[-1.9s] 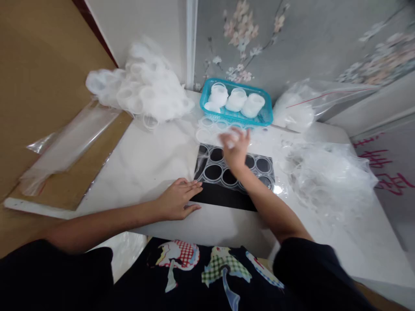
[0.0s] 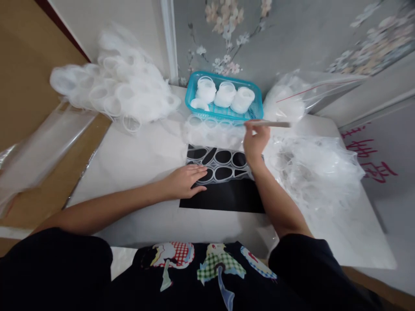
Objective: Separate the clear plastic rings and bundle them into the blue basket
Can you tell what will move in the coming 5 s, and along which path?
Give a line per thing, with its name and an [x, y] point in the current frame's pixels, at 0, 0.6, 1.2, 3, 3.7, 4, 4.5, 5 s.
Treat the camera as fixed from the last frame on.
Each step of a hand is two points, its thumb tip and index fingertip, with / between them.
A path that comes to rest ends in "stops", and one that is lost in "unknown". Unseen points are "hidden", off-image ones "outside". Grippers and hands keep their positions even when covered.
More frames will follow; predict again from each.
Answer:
white craft knife: [267, 124] [247, 158] [283, 135] [269, 150] [272, 151] [271, 150] [271, 150] [297, 158]
clear plastic sheet of rings: [220, 165] [226, 168] [226, 168] [218, 167] [227, 170] stops
bunch of clear plastic rings: hidden hidden hidden [228, 144] [293, 155] [300, 160] [307, 171] [280, 169]
left hand: [206, 190]/[208, 174] [218, 190]/[222, 175] [217, 189]/[221, 176] [238, 142]/[228, 140] [308, 155]/[282, 152] [328, 170]/[294, 167] [319, 182]/[313, 180] [276, 156]/[280, 155]
right hand: [241, 134]/[232, 135] [225, 162]/[223, 166] [258, 136]/[252, 139] [249, 143]/[242, 148] [251, 144]/[245, 150] [250, 144]/[245, 149] [250, 143]/[246, 146] [294, 154]/[283, 158]

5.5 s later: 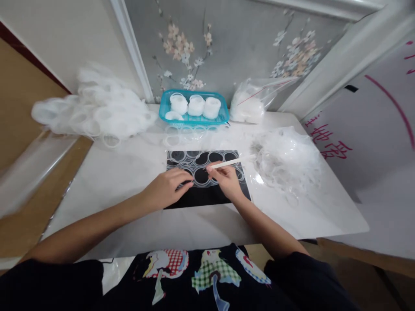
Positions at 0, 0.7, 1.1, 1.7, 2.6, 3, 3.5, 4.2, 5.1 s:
white craft knife: [224, 163] [204, 169] [255, 135] [223, 173] [241, 166] [246, 167] [251, 146] [233, 155] [246, 158]
left hand: [193, 183]/[197, 182] [186, 202]/[189, 197] [183, 200]/[188, 197] [201, 201]/[204, 196] [223, 183]/[226, 174] [226, 170]/[223, 173] [215, 182]/[217, 172] [213, 185]/[215, 172] [228, 184]/[227, 170]
right hand: [207, 166]/[206, 169] [189, 182]/[188, 182] [213, 143]/[204, 143] [206, 181]/[204, 183] [228, 174]/[227, 175] [239, 173]/[237, 176] [230, 152]/[229, 156] [217, 163]/[213, 165] [230, 163]/[227, 165]

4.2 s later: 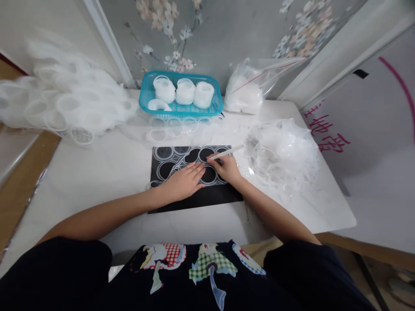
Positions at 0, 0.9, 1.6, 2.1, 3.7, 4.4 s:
white craft knife: [226, 153] [240, 157] [251, 183] [240, 196] [226, 202] hidden
left hand: [204, 186]/[206, 171] [219, 185]/[219, 168] [215, 198]/[220, 189] [217, 199]/[221, 189] [206, 212]/[211, 197] [210, 190]/[211, 181]
right hand: [207, 162]/[204, 164] [222, 162]/[219, 164] [227, 184]/[223, 185] [225, 187]/[219, 184] [216, 186]/[210, 183] unknown

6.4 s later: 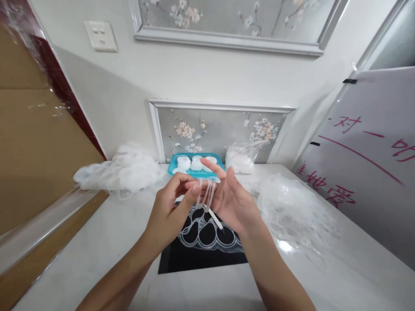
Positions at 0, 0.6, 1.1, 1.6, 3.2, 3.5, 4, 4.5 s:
bunch of clear plastic rings: [206, 194] [203, 187] [210, 196] [199, 201] [188, 198] [197, 196] [211, 194] [202, 178]
left hand: [198, 186]/[196, 187] [211, 194]/[206, 194] [202, 206]/[204, 213] [199, 236]/[206, 227] [178, 201]/[207, 202] [174, 168]/[205, 170] [175, 176]/[217, 187] [147, 158]/[198, 157]
right hand: [226, 164]/[198, 160] [233, 190]/[204, 152] [272, 162]/[205, 158] [216, 192]/[229, 151] [204, 198]/[213, 156] [218, 197]/[216, 155] [242, 172]/[244, 144] [220, 170]/[235, 151]

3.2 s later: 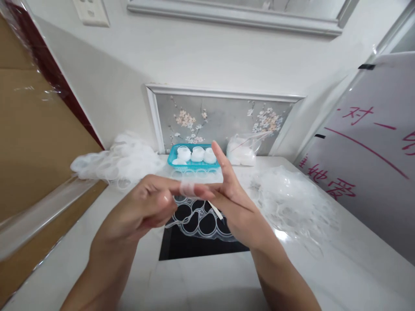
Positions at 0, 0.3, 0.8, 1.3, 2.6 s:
bunch of clear plastic rings: [188, 188] [198, 186] [212, 184] [203, 167] [203, 180]
left hand: [177, 191]/[209, 192] [172, 155]/[207, 159] [174, 164]/[219, 177] [141, 142]/[198, 145] [97, 135]/[171, 140]
right hand: [206, 188]/[215, 144] [222, 187]/[219, 143] [249, 160]/[249, 132] [223, 158]/[238, 139] unknown

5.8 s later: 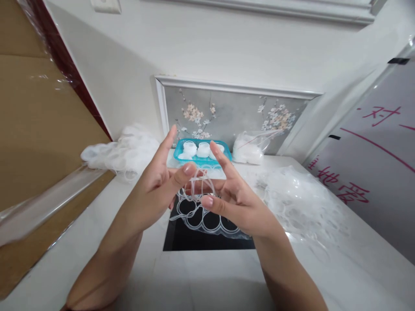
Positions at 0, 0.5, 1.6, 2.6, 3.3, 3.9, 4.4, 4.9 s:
bunch of clear plastic rings: [200, 187] [216, 177] [213, 174] [199, 158] [182, 154] stops
left hand: [194, 164]/[176, 130] [186, 151]/[197, 146] [212, 193]/[208, 176] [192, 176]/[195, 166] [177, 182]/[177, 170] [175, 182]/[177, 171] [175, 181]/[175, 170] [189, 211]/[189, 206]
right hand: [203, 202]/[211, 144] [240, 151]/[215, 143] [209, 161]/[224, 166] [196, 153]/[197, 151] [183, 160]/[182, 155] [183, 161]/[182, 162] [184, 153]/[184, 156] [211, 210]/[219, 213]

